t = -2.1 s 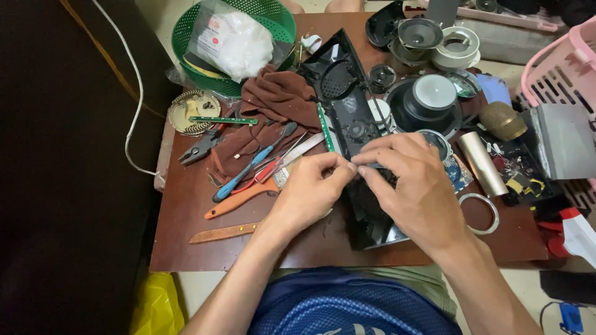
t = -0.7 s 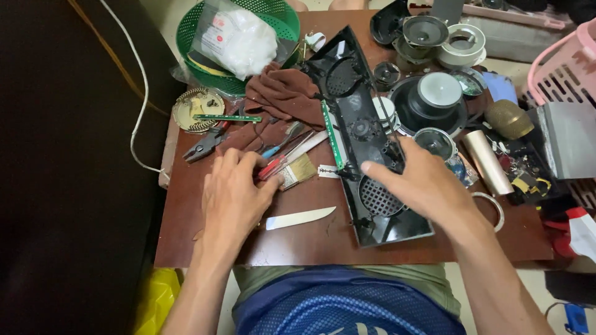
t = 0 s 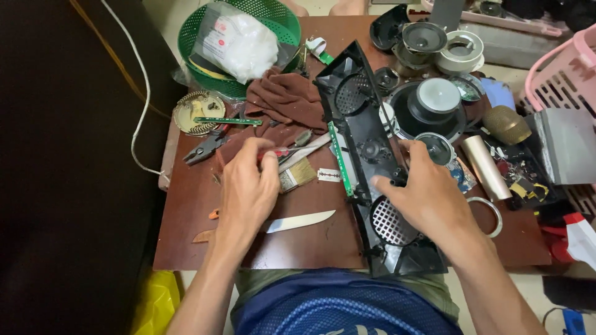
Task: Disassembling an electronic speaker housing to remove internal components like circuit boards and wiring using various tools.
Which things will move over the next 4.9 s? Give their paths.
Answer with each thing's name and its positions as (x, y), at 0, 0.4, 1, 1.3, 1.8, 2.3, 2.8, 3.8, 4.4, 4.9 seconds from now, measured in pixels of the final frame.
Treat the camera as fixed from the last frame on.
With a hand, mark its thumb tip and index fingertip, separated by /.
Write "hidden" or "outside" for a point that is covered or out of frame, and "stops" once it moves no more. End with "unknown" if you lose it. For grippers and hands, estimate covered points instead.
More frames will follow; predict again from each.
red-handled screwdriver: (279, 154) (282, 160) (284, 149) (283, 151) (285, 152) (285, 155) (284, 158) (286, 145) (288, 141) (282, 132)
left hand: (270, 157)/(274, 149) (292, 160)/(286, 157) (296, 145)/(300, 138) (294, 147)/(299, 140) (296, 149)/(300, 144) (296, 152)/(300, 147) (298, 155)/(302, 150) (296, 149)/(298, 144) (293, 149)/(292, 138) (292, 135)/(295, 126)
right hand: (384, 181)/(405, 149) (404, 193)/(410, 149) (403, 198)/(407, 152) (403, 195)/(409, 152) (406, 189)/(410, 150) (407, 191)/(411, 152) (409, 183)/(413, 147) (409, 186)/(407, 152) (365, 192)/(386, 141) (370, 155)/(379, 125)

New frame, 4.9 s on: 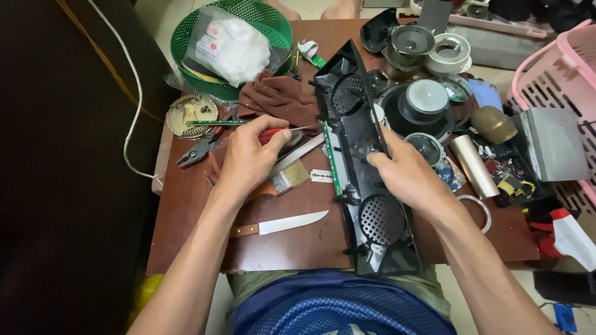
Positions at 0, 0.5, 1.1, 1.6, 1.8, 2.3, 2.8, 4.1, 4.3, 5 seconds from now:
red-handled screwdriver: (276, 133) (279, 130) (273, 131) (281, 134) (279, 128) (280, 130) (276, 133) (280, 140) (271, 141) (263, 161)
left hand: (286, 137)/(289, 127) (287, 123)/(285, 132) (285, 129)/(276, 133) (275, 119)/(277, 144) (275, 125)/(275, 124) (275, 130)/(276, 130) (271, 120)/(274, 154) (280, 129)/(275, 157) (262, 125)/(258, 147) (322, 129)/(320, 138)
right hand: (363, 155)/(372, 125) (374, 158)/(380, 128) (378, 163)/(381, 130) (377, 161)/(380, 130) (378, 162)/(381, 130) (379, 165)/(382, 131) (375, 165)/(378, 133) (379, 166)/(383, 135) stops

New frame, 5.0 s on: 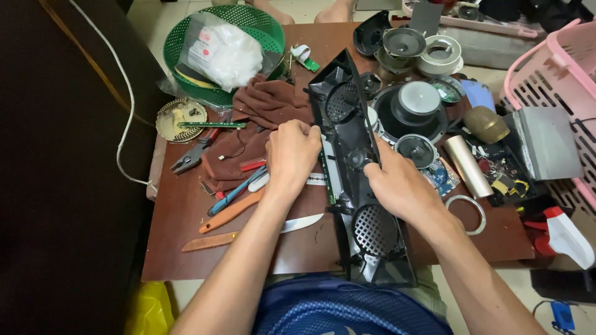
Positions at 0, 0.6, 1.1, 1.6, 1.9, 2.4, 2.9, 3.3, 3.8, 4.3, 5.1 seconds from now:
left hand: (315, 132)/(313, 140) (310, 131)/(310, 142) (313, 133)/(309, 141) (313, 132)/(311, 137) (313, 128)/(312, 144) (310, 129)/(311, 146) (313, 132)/(311, 141) (309, 131)/(309, 144) (314, 134)/(310, 138) (307, 133)/(310, 147) (356, 153)/(361, 163)
right hand: (371, 167)/(376, 137) (370, 168)/(374, 137) (368, 167)/(374, 136) (372, 166)/(376, 136) (368, 168)/(374, 137) (368, 167)/(371, 137) (372, 168)/(377, 137) (370, 168)/(375, 136) (366, 168)/(374, 138) (360, 161)/(374, 141) (363, 158)/(353, 145)

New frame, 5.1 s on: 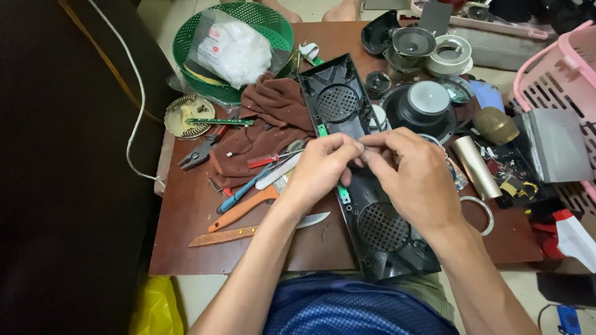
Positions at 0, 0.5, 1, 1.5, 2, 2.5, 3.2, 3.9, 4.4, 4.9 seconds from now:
black plastic speaker housing: (360, 167) (360, 167) (360, 167) (357, 162) (357, 158) (371, 148) (372, 152) (374, 147) (370, 154) (379, 136)
red-handled screwdriver: (268, 159) (268, 159) (268, 159) (268, 159) (268, 159) (268, 159) (266, 157) (268, 161) (273, 159) (285, 153)
narrow circuit board, green with tan back: (339, 181) (339, 181) (333, 163) (324, 155) (293, 133) (295, 125) (287, 113) stops
flat metal file: (280, 170) (280, 170) (280, 170) (280, 170) (280, 170) (280, 170) (280, 170) (283, 151) (269, 143) (269, 143)
left hand: (363, 151)/(368, 161) (329, 142)/(330, 146) (339, 150)/(318, 170) (331, 147)/(321, 156) (301, 135)/(293, 132) (304, 140)/(296, 123) (272, 184)/(265, 163) (255, 159)/(256, 152) (264, 164)/(269, 158) (283, 165)/(286, 159)
right hand: (370, 156)/(361, 142) (482, 132)/(487, 135) (507, 159)/(507, 157) (376, 167)/(389, 156) (384, 157)/(388, 157) (405, 146)/(399, 144) (405, 150)/(401, 145) (402, 142)/(410, 157) (394, 151)/(406, 164) (404, 134)/(418, 146)

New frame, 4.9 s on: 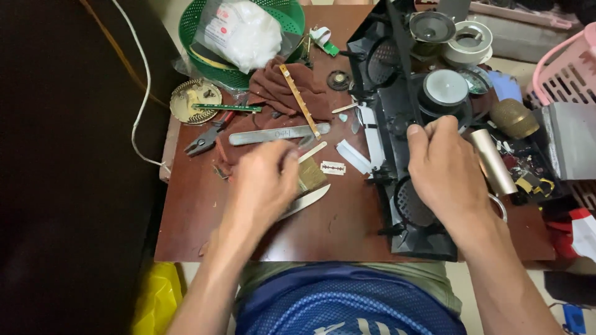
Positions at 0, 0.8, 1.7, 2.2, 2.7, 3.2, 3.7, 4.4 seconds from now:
black plastic speaker housing: (393, 130) (396, 134) (394, 135) (395, 135) (385, 134) (389, 131) (387, 132) (381, 132)
red-handled screwdriver: (300, 146) (314, 175) (315, 177) (322, 175) (319, 174) (317, 177) (313, 175) (307, 173)
left hand: (291, 159)/(294, 152) (322, 179)/(318, 178) (324, 180)/(322, 182) (328, 181)/(321, 181) (327, 172)/(318, 183) (326, 172)/(312, 184) (325, 167)/(309, 185) (320, 169)/(302, 171)
right hand: (417, 129)/(431, 142) (420, 146)/(419, 126) (419, 146)/(415, 126) (413, 143)/(415, 130) (401, 143)/(402, 115) (407, 142)/(403, 116) (405, 142)/(403, 117) (394, 134)/(399, 117)

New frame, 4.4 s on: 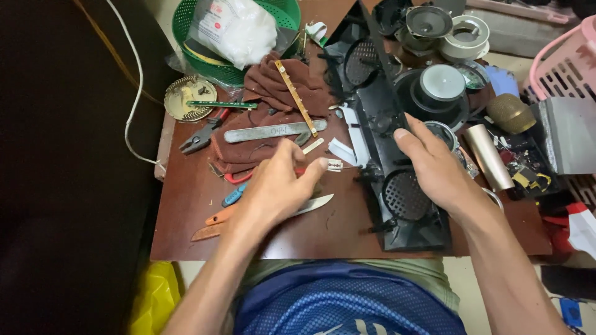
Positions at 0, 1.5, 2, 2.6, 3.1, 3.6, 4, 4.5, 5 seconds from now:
red-handled screwdriver: (307, 169) (299, 167) (306, 165) (320, 177) (335, 178) (343, 176) (338, 177) (333, 186) (330, 172)
left hand: (321, 165)/(302, 167) (302, 179)/(299, 162) (319, 173)/(313, 163) (344, 160)/(331, 173) (358, 170)/(355, 169) (351, 180)/(359, 168) (358, 177)/(362, 173) (361, 180)/(363, 176) (358, 173)/(354, 175)
right hand: (396, 129)/(402, 112) (405, 124)/(405, 118) (356, 181)/(363, 166) (363, 170)/(366, 170) (360, 163)/(367, 171) (369, 160)/(370, 170) (358, 159)/(368, 174) (368, 170)/(370, 173) (367, 167)/(367, 169)

